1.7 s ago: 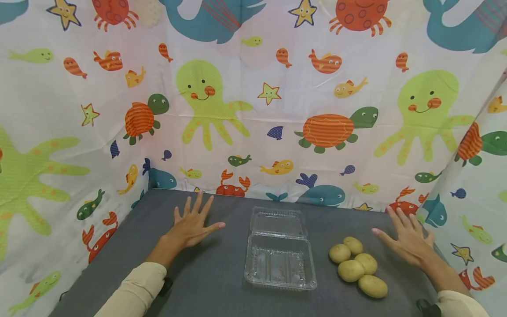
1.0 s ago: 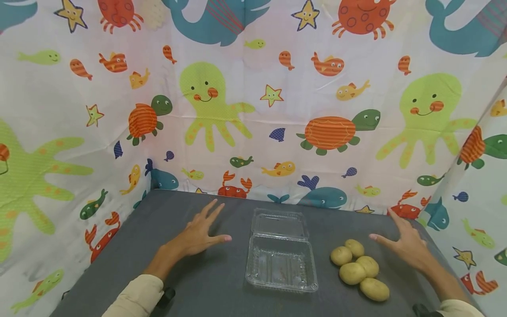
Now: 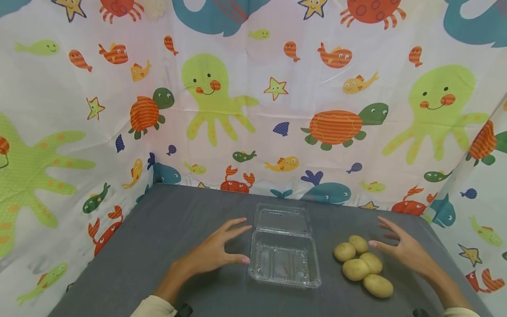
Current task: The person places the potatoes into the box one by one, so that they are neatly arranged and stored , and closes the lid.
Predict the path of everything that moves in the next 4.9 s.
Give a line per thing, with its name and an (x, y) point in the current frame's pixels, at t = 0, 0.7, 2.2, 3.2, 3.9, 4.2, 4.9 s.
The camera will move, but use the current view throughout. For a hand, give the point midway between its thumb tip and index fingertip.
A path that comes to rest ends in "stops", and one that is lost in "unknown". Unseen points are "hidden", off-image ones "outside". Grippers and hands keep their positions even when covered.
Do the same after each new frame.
left hand: (253, 240) (255, 252) (255, 255) stops
right hand: (373, 227) (366, 233) (360, 237) stops

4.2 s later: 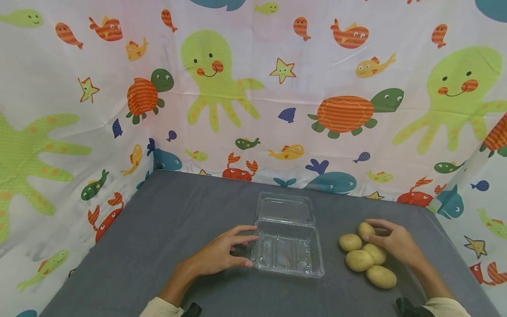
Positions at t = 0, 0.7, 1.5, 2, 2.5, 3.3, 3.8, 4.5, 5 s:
small yellow potato: (366, 231) (368, 231) (366, 226) (357, 224) (347, 224) (332, 228) (320, 231) (306, 237) (298, 238)
right hand: (363, 228) (365, 228) (363, 223) (355, 220) (345, 222) (330, 226) (319, 229) (306, 235) (297, 237)

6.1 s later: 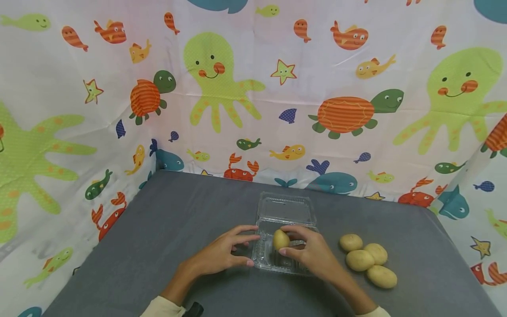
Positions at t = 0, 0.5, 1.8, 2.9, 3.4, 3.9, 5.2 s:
small yellow potato: (281, 240) (276, 239) (270, 237) stops
right hand: (281, 238) (276, 237) (269, 235) (268, 236) (269, 237) (271, 238) (275, 236)

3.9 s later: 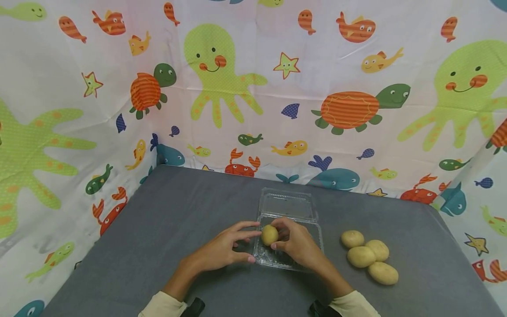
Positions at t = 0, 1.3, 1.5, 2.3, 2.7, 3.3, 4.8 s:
right hand: (272, 234) (277, 233) (278, 234) (284, 231) (293, 225) (307, 218) (348, 213)

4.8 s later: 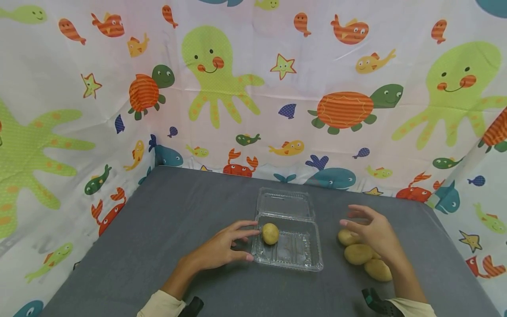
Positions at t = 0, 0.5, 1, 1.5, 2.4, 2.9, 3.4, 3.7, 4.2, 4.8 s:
small yellow potato: (349, 237) (349, 237) (349, 237) (349, 237) (349, 237) (351, 235) (351, 234) (351, 227) (346, 222) (338, 219)
right hand: (344, 211) (346, 213) (348, 216) (349, 219) (348, 226) (347, 228) (348, 227) (348, 222) (343, 217) (336, 215)

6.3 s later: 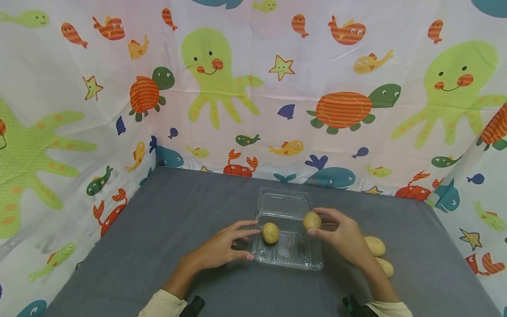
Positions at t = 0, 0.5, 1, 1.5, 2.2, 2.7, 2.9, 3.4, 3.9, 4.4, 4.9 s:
small yellow potato: (312, 222) (307, 224) (302, 226) (298, 229) (294, 230) (291, 231) (290, 231) (287, 231) (286, 233) stops
right hand: (312, 219) (306, 222) (302, 225) (298, 227) (294, 228) (291, 229) (290, 229) (288, 231) (287, 232) stops

